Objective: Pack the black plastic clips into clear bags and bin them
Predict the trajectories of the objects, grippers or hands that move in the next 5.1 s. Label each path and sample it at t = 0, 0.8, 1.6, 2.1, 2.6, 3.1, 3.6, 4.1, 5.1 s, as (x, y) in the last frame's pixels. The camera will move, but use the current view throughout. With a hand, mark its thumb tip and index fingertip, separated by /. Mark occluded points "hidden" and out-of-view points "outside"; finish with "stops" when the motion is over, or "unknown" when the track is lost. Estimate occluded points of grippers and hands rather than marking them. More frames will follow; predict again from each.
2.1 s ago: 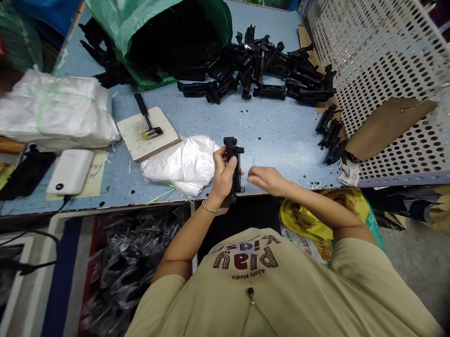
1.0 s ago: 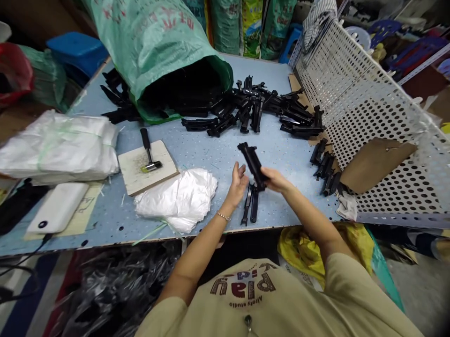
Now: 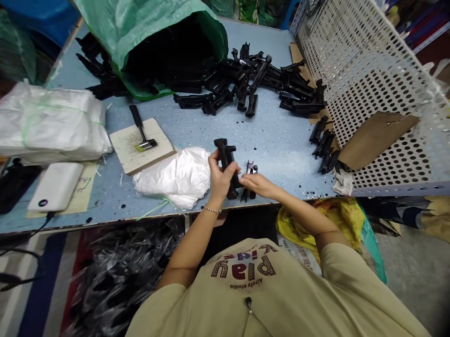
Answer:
black plastic clip: (227, 168) (255, 177) stops
black plastic clip: hidden (241, 151) (236, 172) (234, 175) (241, 172) (242, 177) (245, 183) (238, 183) (239, 192)
left hand: (233, 161)/(223, 152) (245, 152)/(246, 150) (232, 161)/(237, 167) (233, 165)/(234, 161) unknown
right hand: (237, 176)/(243, 185) (255, 155)/(250, 164) (243, 191)/(249, 193) (245, 181)/(251, 194) (251, 170)/(253, 177) (252, 166)/(264, 187) (253, 173)/(266, 190) (248, 181)/(251, 189) (247, 192)/(257, 202)

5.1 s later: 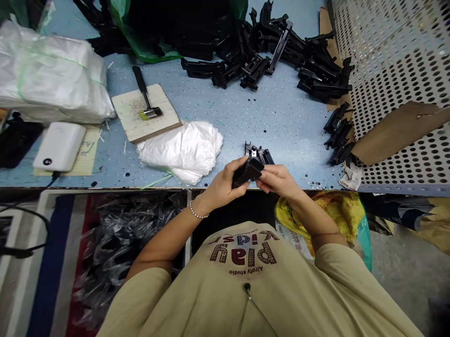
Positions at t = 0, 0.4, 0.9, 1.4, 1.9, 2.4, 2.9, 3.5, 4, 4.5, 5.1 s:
black plastic clip: (247, 171) (248, 173) (247, 173) (245, 176) (249, 175) (237, 179) (237, 185) (242, 176) (240, 174) (243, 173) (287, 162)
left hand: (247, 183)/(247, 156) (247, 185)/(245, 157) (245, 186)/(250, 155) (245, 185)/(247, 154) (247, 186)/(251, 162) (247, 171)/(244, 165) (247, 173)/(247, 171) (246, 171)/(243, 157) (245, 170)/(239, 153) (246, 168)/(239, 154) (240, 156)/(237, 147)
right hand: (256, 172)/(264, 184) (263, 164)/(263, 186) (251, 178)/(267, 181) (253, 177)/(263, 187) (257, 174)/(262, 176) (254, 169)/(257, 164) (250, 174)/(266, 178) (249, 167)/(259, 167) (247, 162)/(256, 164) (249, 162)/(255, 162) (331, 121)/(330, 125)

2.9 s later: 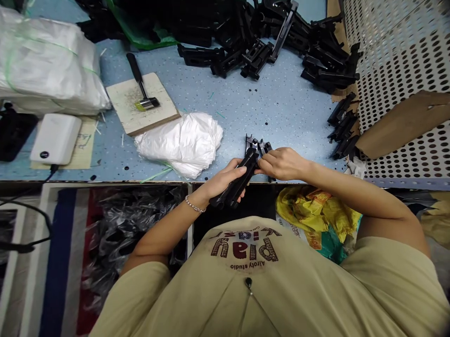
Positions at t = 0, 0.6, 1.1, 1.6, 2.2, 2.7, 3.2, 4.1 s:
black plastic clip: (238, 179) (242, 169) (241, 167) (244, 165) (290, 155) stops
black plastic clip: hidden hidden hidden hidden (347, 108) (267, 125) (260, 151) (299, 154)
left hand: (248, 167)/(248, 165) (247, 164)/(243, 151) (245, 163)/(239, 146) (247, 162)/(239, 148) (240, 150)/(237, 140) (272, 130)/(264, 122) (265, 149)/(265, 140) (239, 152)/(232, 140)
right hand: (251, 168)/(267, 172) (250, 160)/(260, 161) (248, 155)/(257, 157) (250, 155)/(256, 156) (335, 113)/(333, 117) (271, 160)/(271, 143) (266, 141)/(272, 137) (335, 131)/(339, 125)

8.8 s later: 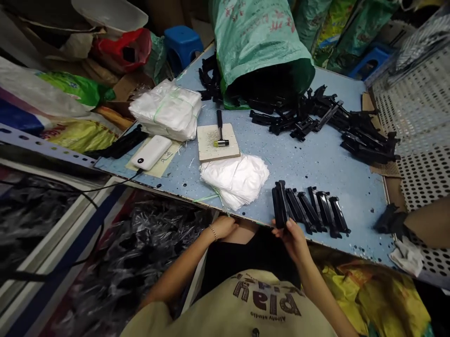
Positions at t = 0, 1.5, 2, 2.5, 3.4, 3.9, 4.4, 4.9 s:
black plastic clip: (295, 206) (295, 206) (295, 206) (286, 200) (269, 150) (271, 159) (258, 190) (272, 206)
black plastic clip: (280, 205) (265, 185) (255, 178) hidden hidden hidden hidden hidden
clear plastic bag: hidden (242, 178) (255, 178) hidden hidden hidden hidden hidden
clear plastic bag: hidden hidden hidden hidden (240, 177) (239, 177) (254, 184) (260, 195)
left hand: (243, 227)/(243, 225) (234, 175)/(244, 159) (252, 210)/(273, 196) unknown
right hand: (285, 220)/(278, 220) (274, 186)/(263, 194) (259, 192)/(256, 196) (287, 211)/(292, 194) (278, 155)/(269, 159) (274, 167)/(268, 170) (266, 196)/(264, 202) (281, 205)/(267, 219)

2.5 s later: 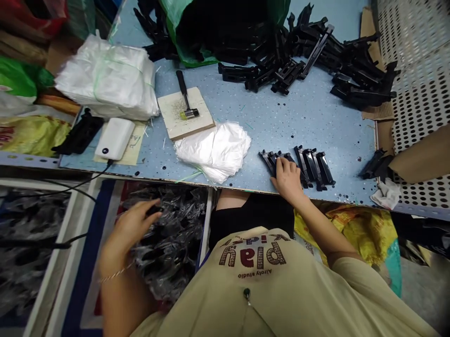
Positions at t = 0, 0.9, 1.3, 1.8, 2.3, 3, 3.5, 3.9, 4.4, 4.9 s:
black plastic clip: (271, 165) (240, 113) (245, 123) (236, 161) (252, 175) (267, 165) (190, 215) hidden hidden hidden
black plastic clip: (290, 163) (290, 163) (290, 163) (290, 163) (290, 163) (290, 163) (290, 163) (282, 166) (276, 158) (257, 151)
clear plastic bag: hidden (219, 150) (218, 151) (231, 155) (239, 165) (265, 160) (190, 211) hidden hidden hidden
right hand: (274, 175)/(277, 158) (252, 117)/(245, 124) (251, 132)/(246, 137) (246, 165)/(246, 171) (262, 171)/(250, 186) (270, 171)/(267, 179) (285, 175)/(289, 160) (282, 175)/(289, 163) (272, 171)/(274, 163) (262, 162)/(255, 162)

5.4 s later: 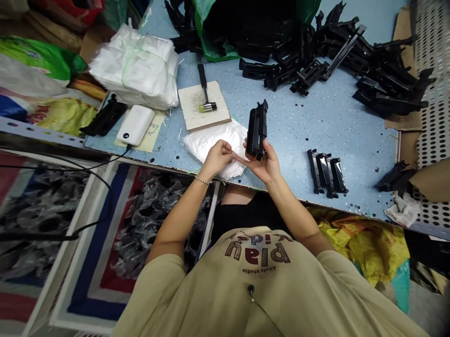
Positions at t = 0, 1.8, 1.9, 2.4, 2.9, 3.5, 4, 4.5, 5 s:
black plastic clip: (319, 171) (301, 168) (299, 165) (263, 144) (250, 130) (242, 154) (175, 209) hidden hidden
black plastic clip: (335, 176) (335, 176) (335, 176) (335, 176) (335, 176) (335, 176) (334, 172) (329, 166) (268, 139)
clear plastic bag: hidden hidden hidden (227, 148) (225, 147) (240, 148) (174, 204) hidden hidden
left hand: (234, 155)/(232, 154) (214, 187)/(211, 186) (218, 184)/(216, 183) (232, 153)/(226, 154) (219, 156)/(228, 151) (237, 179)/(250, 163) (180, 215)/(180, 215) (210, 189)/(209, 193) (231, 151)/(227, 154)
right hand: (262, 137)/(252, 141) (299, 180)/(306, 171) (295, 177)/(299, 170) (268, 160)/(260, 159) (252, 140)/(249, 141) (245, 162)/(242, 166) (317, 179)/(331, 169) (319, 181)/(322, 178) (271, 158)/(263, 159)

